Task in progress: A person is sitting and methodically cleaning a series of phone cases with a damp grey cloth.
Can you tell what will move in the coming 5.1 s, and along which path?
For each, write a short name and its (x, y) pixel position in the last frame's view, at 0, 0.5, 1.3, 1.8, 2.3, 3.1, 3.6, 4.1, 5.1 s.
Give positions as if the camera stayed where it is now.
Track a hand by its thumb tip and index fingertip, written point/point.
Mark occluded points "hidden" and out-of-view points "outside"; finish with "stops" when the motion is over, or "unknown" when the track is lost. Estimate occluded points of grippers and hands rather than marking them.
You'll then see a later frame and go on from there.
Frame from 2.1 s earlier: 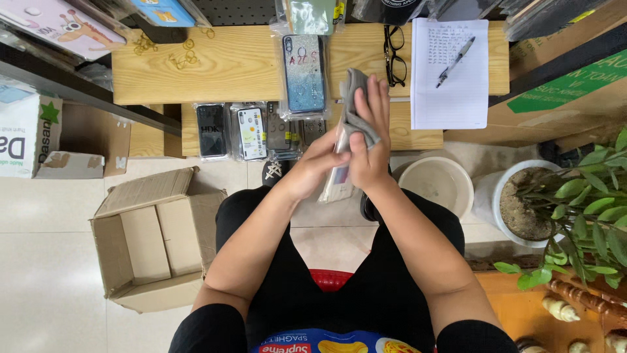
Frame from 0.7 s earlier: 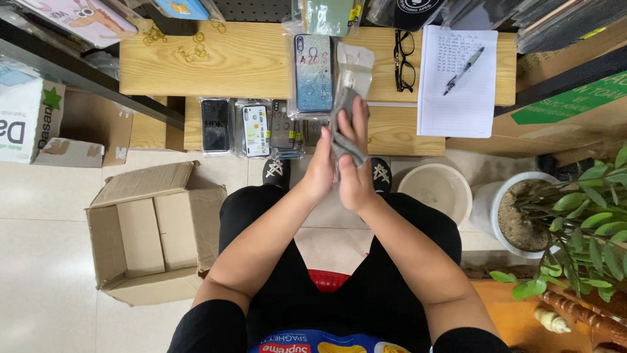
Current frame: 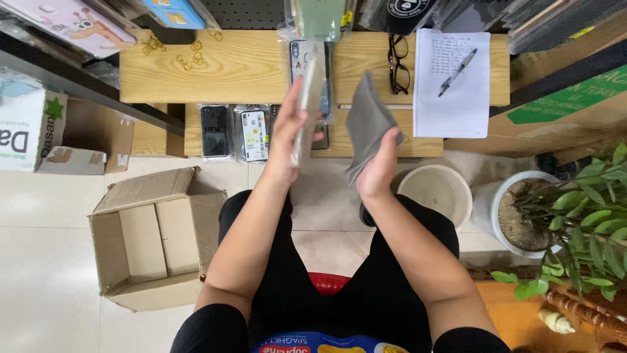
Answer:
clear phone case in plastic packaging: (308, 103) (315, 102) (285, 99) (337, 140) (314, 122) (342, 145) (341, 150) (327, 162) (311, 97)
grey cleaning cloth: (366, 126) (328, 160) (298, 185) (359, 134) (360, 136) (365, 133) (364, 129) (347, 120) (368, 141)
left hand: (306, 114)/(302, 82) (305, 125)/(306, 84) (278, 95)/(267, 73) (344, 142)/(333, 103) (308, 111)/(300, 81) (348, 146)/(335, 109) (351, 135)/(351, 110) (318, 122)/(354, 125) (334, 122)/(341, 114)
right hand: (397, 133)/(382, 115) (340, 172)/(324, 137) (307, 207)/(290, 171) (371, 160)/(355, 116) (384, 152)/(373, 126) (377, 155)/(359, 111) (381, 147)/(359, 106) (327, 158)/(328, 116) (389, 114)/(371, 117)

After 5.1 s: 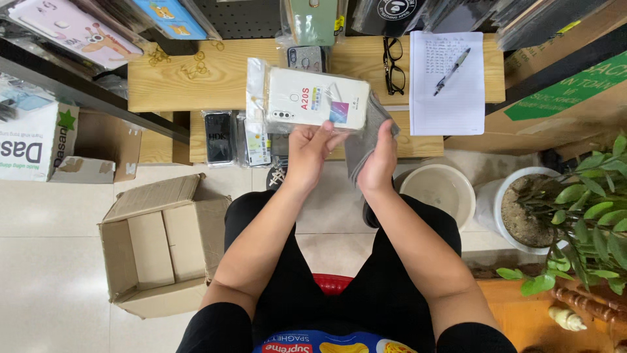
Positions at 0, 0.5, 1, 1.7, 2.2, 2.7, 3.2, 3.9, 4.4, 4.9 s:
clear phone case in plastic packaging: (309, 99) (318, 107) (282, 95) (299, 112) (357, 165) (312, 119) (336, 151) (338, 146) (324, 178) (329, 163)
grey cleaning cloth: (364, 139) (381, 126) (351, 139) (311, 158) (373, 124) (358, 136) (341, 128) (382, 112) (333, 136) (351, 129)
left hand: (331, 122)/(338, 115) (338, 136)/(344, 132) (308, 120)/(308, 121) (262, 117)/(314, 101) (365, 163)/(371, 133) (293, 118)/(318, 105) (322, 139)/(353, 127) (337, 140)/(348, 119) (341, 158)/(355, 144) (334, 160)/(339, 142)
right hand: (383, 112)/(368, 116) (397, 126)/(390, 96) (379, 118)/(360, 113) (289, 210)/(278, 174) (372, 139)/(368, 98) (355, 175)/(340, 126) (338, 156)/(335, 113) (395, 111)/(382, 106) (331, 176)/(315, 140) (352, 152)/(343, 124)

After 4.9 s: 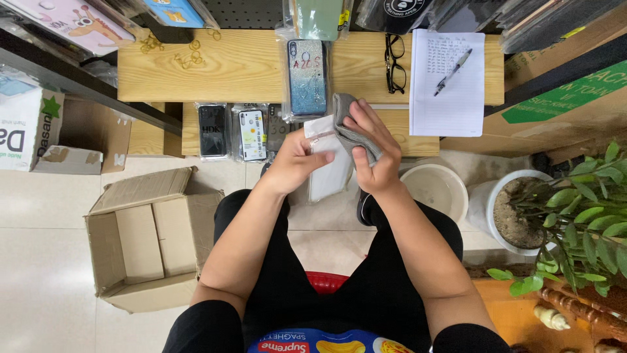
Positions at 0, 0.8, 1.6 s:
grey cleaning cloth: (353, 128) (332, 136) (378, 117)
left hand: (334, 159)/(339, 140) (342, 158)/(343, 115) (329, 150)/(336, 108)
right hand: (354, 152)/(344, 123) (334, 158)/(332, 124) (382, 137)/(375, 103)

